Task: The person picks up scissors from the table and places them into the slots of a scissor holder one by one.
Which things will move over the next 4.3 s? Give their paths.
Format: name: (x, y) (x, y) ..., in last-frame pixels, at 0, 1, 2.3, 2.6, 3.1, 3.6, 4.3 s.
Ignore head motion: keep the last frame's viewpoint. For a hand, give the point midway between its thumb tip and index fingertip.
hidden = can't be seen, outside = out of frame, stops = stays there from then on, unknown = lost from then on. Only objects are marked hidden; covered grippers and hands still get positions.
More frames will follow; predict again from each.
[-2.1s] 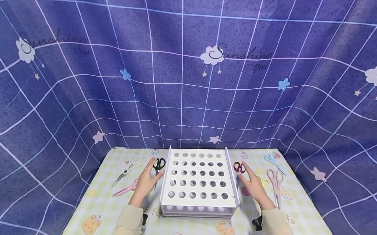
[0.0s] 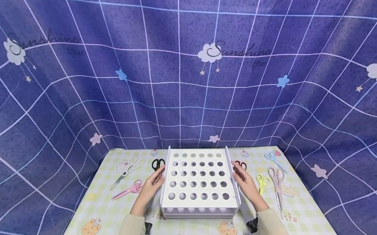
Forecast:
right hand: (228, 167) (229, 167) (233, 167) (236, 167) (237, 164) (240, 160) (244, 157)

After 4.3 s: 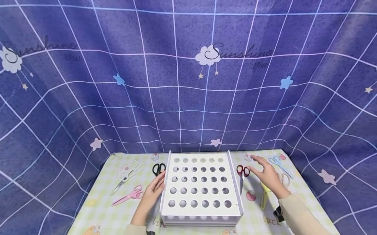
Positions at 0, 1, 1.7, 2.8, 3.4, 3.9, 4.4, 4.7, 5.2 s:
right hand: (246, 162) (248, 156) (244, 158) (244, 165) (244, 168) stops

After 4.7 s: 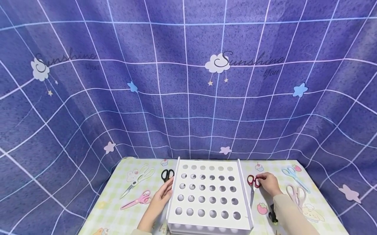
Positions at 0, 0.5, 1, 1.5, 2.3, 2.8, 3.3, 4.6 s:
red-handled scissors: (253, 188) (253, 188) (253, 187) (255, 185) (255, 181) (258, 177) (262, 168) (260, 147)
right hand: (254, 178) (254, 179) (255, 178) (257, 175) (257, 170) (262, 166) (266, 157) (264, 134)

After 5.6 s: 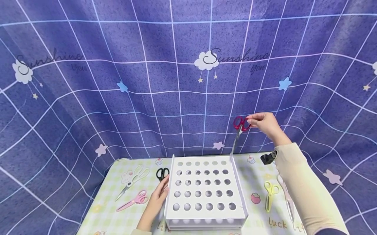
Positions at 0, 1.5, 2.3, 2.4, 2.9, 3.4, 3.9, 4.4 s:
red-handled scissors: (239, 133) (218, 134) (205, 140) (205, 141) (201, 145) (200, 148) (198, 152) (197, 156)
right hand: (243, 120) (221, 122) (209, 129) (207, 129) (203, 134) (201, 138) (199, 143) (198, 147)

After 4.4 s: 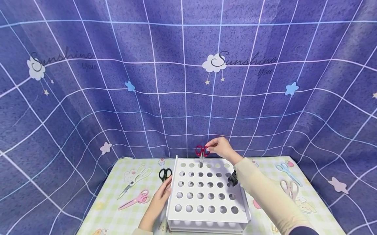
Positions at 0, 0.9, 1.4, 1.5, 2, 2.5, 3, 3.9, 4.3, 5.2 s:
right hand: (203, 149) (202, 153) (201, 153) (201, 153) (200, 152) (200, 152) (202, 151) (214, 150) (222, 150) (241, 151)

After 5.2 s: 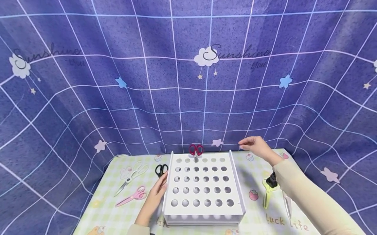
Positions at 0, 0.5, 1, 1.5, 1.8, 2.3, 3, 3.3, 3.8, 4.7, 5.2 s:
right hand: (235, 145) (244, 149) (253, 153) (259, 154) (261, 159) (267, 166) (271, 174) (270, 178) (269, 180) (269, 183) (269, 184)

